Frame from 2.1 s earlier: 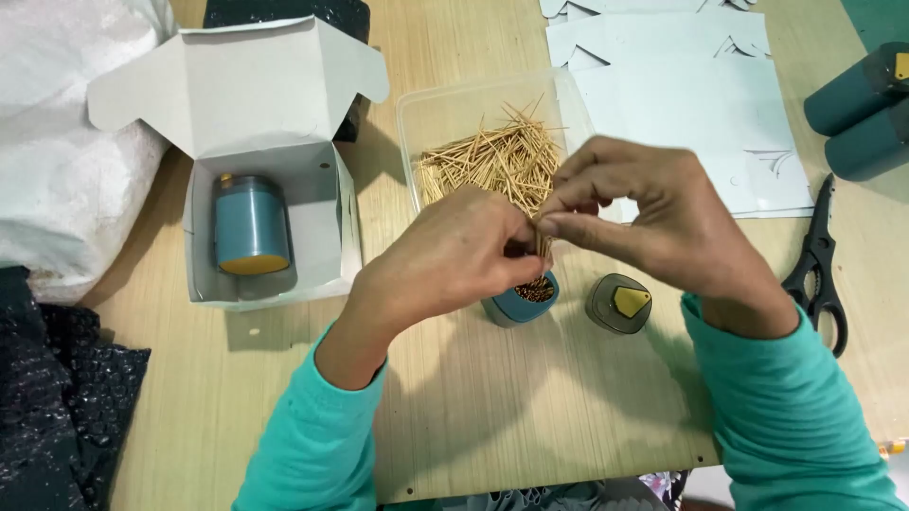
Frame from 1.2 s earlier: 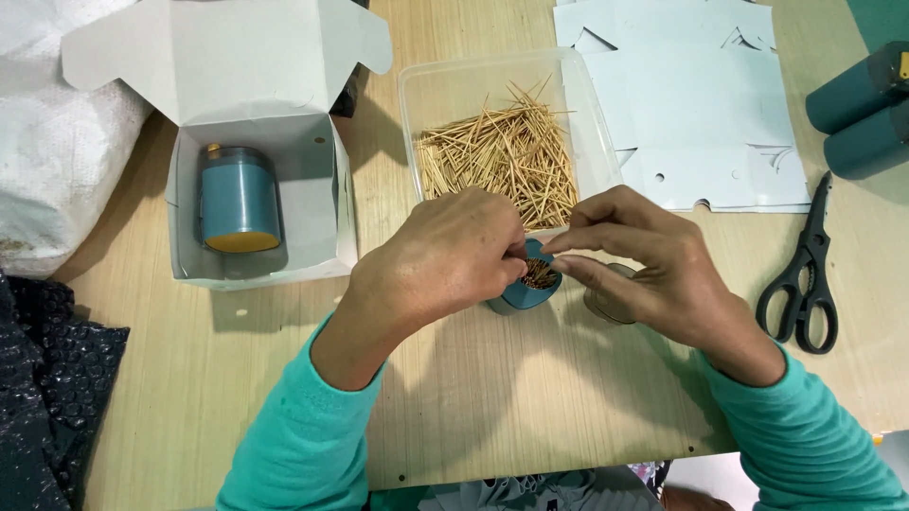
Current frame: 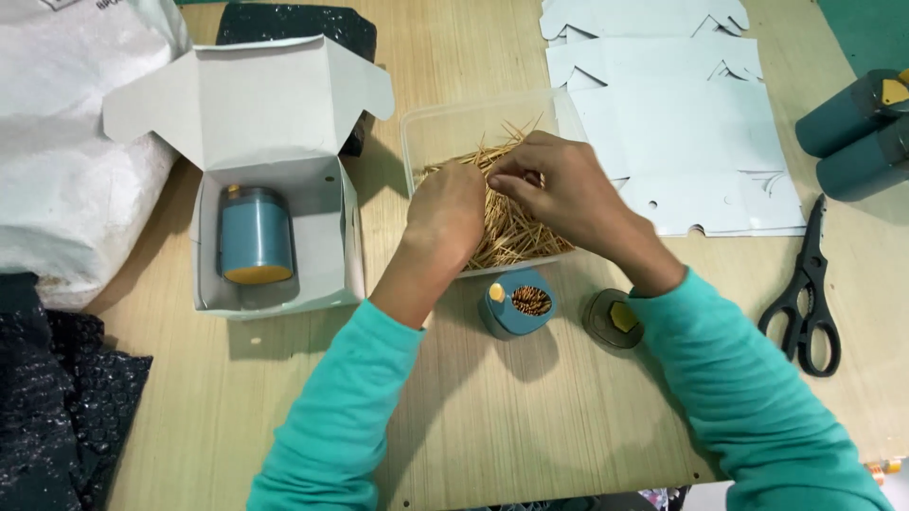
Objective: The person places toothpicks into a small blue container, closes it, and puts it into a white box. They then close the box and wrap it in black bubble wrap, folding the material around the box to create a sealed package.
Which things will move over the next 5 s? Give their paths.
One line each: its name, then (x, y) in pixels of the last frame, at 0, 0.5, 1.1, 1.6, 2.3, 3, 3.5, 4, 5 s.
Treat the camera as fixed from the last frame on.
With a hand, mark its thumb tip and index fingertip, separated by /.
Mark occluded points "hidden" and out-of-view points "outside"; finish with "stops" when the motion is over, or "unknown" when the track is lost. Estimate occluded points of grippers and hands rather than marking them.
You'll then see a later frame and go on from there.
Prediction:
small bunch of toothpicks: hidden hidden (499, 145) (491, 151) (482, 157) (492, 166) (486, 166) (480, 168) (468, 167)
left hand: (461, 199)/(467, 210) (466, 203)/(476, 201) (485, 168)/(474, 125) (507, 177)/(501, 118) (506, 181)/(494, 90) (509, 194)/(500, 97) (500, 189)/(486, 90) (497, 183)/(488, 99) (477, 180)/(488, 155)
right hand: (494, 176)/(492, 174) (508, 161)/(501, 158) (527, 127)/(521, 130) (517, 144)/(516, 137) (543, 120)/(531, 110) (506, 161)/(507, 167) (503, 168)/(499, 161) (503, 167)/(503, 169) (509, 176)/(497, 145)

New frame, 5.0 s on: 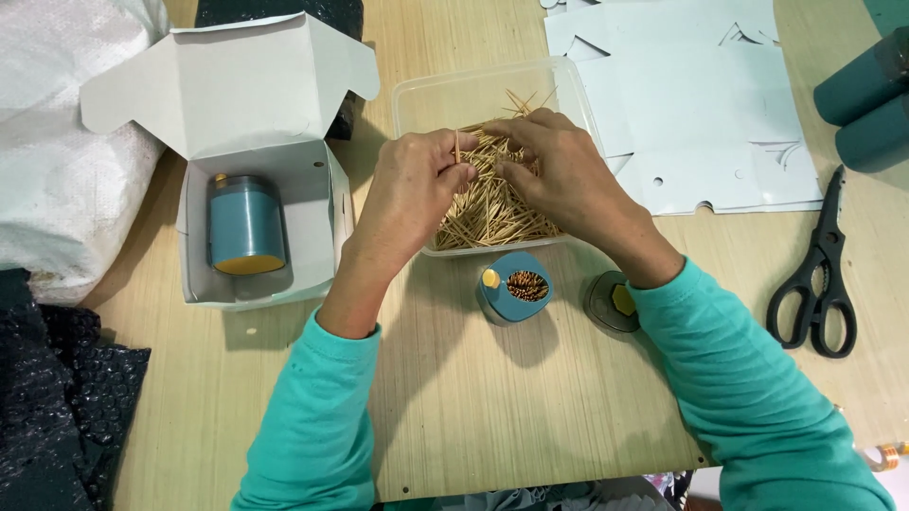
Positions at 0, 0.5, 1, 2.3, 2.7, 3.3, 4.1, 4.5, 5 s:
small bunch of toothpicks: (459, 153) (465, 152) (497, 153) (531, 255) (512, 275) (510, 275) (516, 283) hidden hidden
left hand: (468, 167)/(480, 139) (473, 167)/(480, 153) (509, 166)/(491, 197) (540, 274)/(485, 279) (503, 278)/(473, 280) (500, 280)/(489, 291) (501, 272)/(463, 295) (437, 190)/(444, 194) (464, 194)/(473, 197)
right hand: (501, 162)/(488, 128) (504, 134)/(496, 141) (510, 134)/(494, 132) (530, 261)/(542, 251) (516, 283)/(529, 274) (516, 291)/(534, 272) (505, 291)/(528, 262) (496, 196)/(499, 196) (504, 189)/(506, 190)

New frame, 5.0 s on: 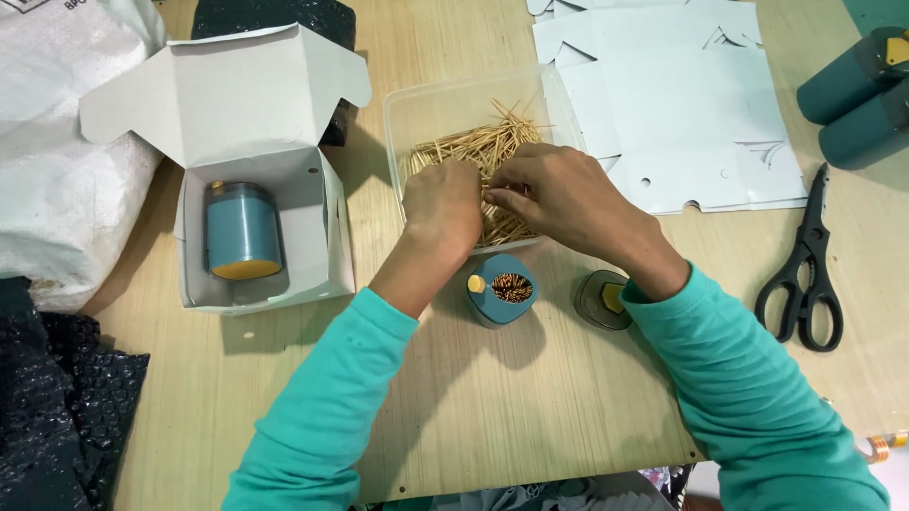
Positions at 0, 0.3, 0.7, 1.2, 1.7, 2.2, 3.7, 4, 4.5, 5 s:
small bunch of toothpicks: hidden hidden (455, 146) (497, 141) (498, 145) (514, 156) (523, 153) (524, 151) (523, 158) (500, 152)
left hand: (455, 198)/(464, 201) (444, 182)/(446, 184) (455, 162)/(456, 161) (506, 162)/(505, 154) (500, 148)/(504, 162) (496, 152)/(485, 125) (521, 180)/(522, 192) (520, 181)/(524, 184) (516, 184)/(520, 195) (502, 176)/(504, 194)
right hand: (491, 192)/(494, 193) (498, 164)/(498, 166) (506, 156)/(502, 155) (506, 140)/(503, 130) (512, 130)/(521, 140) (515, 128)/(525, 138) (536, 120)/(543, 33) (539, 127)/(540, 37) (558, 103)/(587, 9) (533, 127)/(512, 74)

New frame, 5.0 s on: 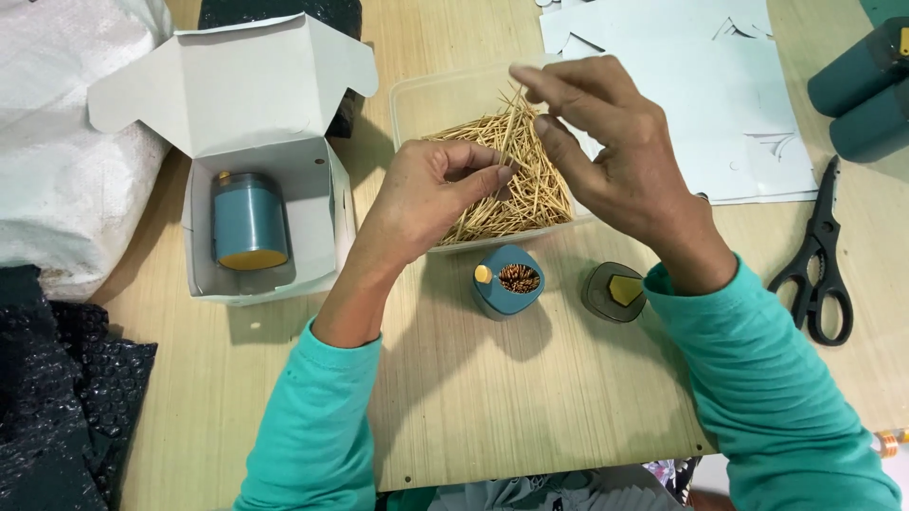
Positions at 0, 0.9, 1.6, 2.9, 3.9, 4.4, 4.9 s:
blue toothpick container: (508, 282) (508, 282) (508, 282) (508, 282) (508, 282) (508, 282) (522, 308)
small bunch of toothpicks: (507, 146) (522, 258) (512, 269) (514, 274) hidden hidden hidden
left hand: (509, 170)/(511, 189) (533, 261)/(518, 267) (499, 257)/(496, 263) (495, 252)/(482, 280) (477, 268)/(495, 247) (484, 327)/(481, 289) (505, 343)/(488, 288)
right hand: (540, 121)/(520, 66) (525, 254)/(508, 237) (519, 271)/(509, 262) (507, 269)/(529, 250) (511, 275)/(523, 253) (547, 310)/(527, 266) (580, 329)/(561, 308)

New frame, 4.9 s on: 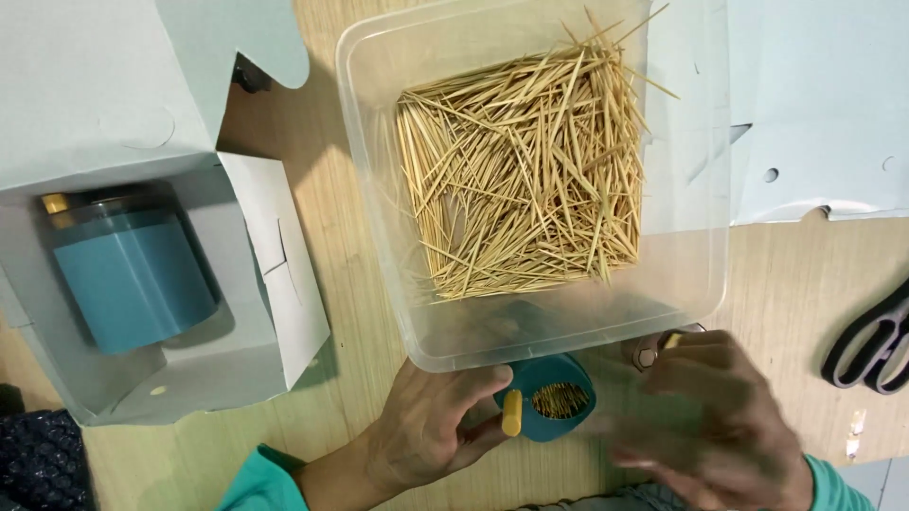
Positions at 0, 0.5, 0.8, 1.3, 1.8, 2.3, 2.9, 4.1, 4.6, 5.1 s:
blue toothpick container: (544, 390) (539, 382) (541, 376) (525, 422) (531, 362) (519, 393) outside (212, 270) (159, 370) (159, 370)
translucent lid with yellow flap: (665, 348) (657, 338) (664, 340) (534, 423) (529, 401) (525, 393) (412, 466) hidden (188, 229) (188, 229)
clear plastic tub of toothpicks: (533, 177) (533, 177) (533, 177) (533, 177) (533, 177) (533, 177) (533, 177) (533, 177) (533, 177) (531, 27)
left hand: (517, 420)/(503, 372) (528, 421)/(504, 374) (526, 406)/(523, 375) (528, 478)/(516, 370) (522, 393)/(506, 328) (526, 424)/(514, 367) outside/(355, 459) (168, 322)/(128, 269) (448, 409)/(423, 374) (458, 170)/(461, 175)
right hand: (621, 453)/(602, 429) (666, 373)/(683, 342) (637, 387)/(657, 333) (484, 466)/(503, 446) (477, 423)/(504, 382) (470, 422)/(538, 355) outside (244, 340)/(147, 222) (434, 467)/(417, 415) (572, 189)/(560, 142)

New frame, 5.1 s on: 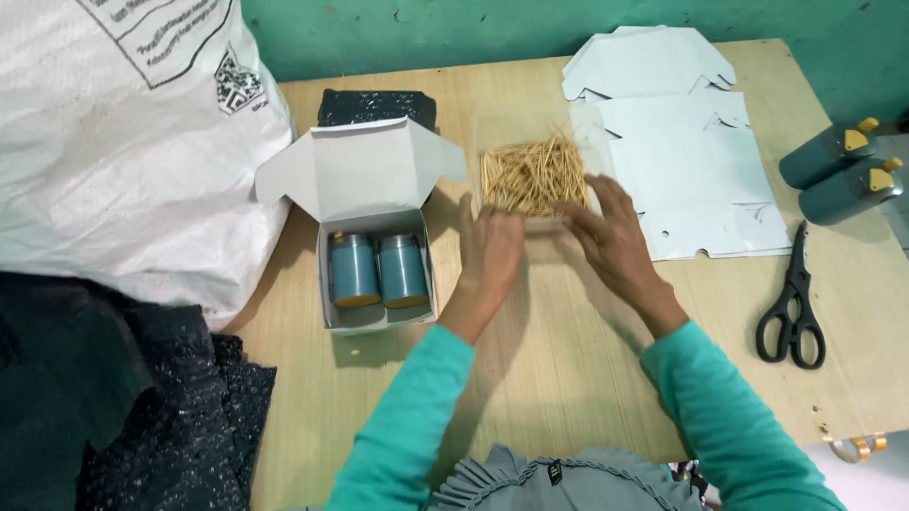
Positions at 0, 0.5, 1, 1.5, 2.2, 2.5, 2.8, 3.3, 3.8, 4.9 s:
blue toothpick container: (403, 271) (403, 271) (403, 271) (467, 371) (466, 362) (466, 362) hidden hidden hidden hidden
translucent lid with yellow flap: (399, 243) (399, 243) (399, 243) (499, 355) (494, 358) (494, 358) hidden hidden hidden hidden
white cardboard box: (376, 265) (376, 265) (383, 273) (462, 342) (467, 338) (464, 335) (467, 326) (464, 330) (564, 311) (601, 290)
blue toothpick container: (354, 270) (354, 270) (354, 270) (449, 321) (467, 315) (467, 315) hidden hidden hidden hidden
left hand: (515, 226)/(515, 232) (452, 213)/(446, 198) (336, 308)/(322, 272) (409, 308)/(433, 281) (456, 402)/(453, 393) (444, 395)/(450, 379) (437, 398)/(427, 346) (378, 321)/(388, 288) (499, 399)/(512, 367) (582, 292)/(567, 290)
right hand: (565, 222)/(557, 207) (548, 199)/(536, 173) (449, 283)/(430, 248) (568, 347)/(577, 295) (547, 413)/(564, 369) (486, 398)/(484, 368) (458, 395)/(438, 361) (466, 391)/(438, 378) (641, 316)/(605, 298) (580, 374)/(590, 372)

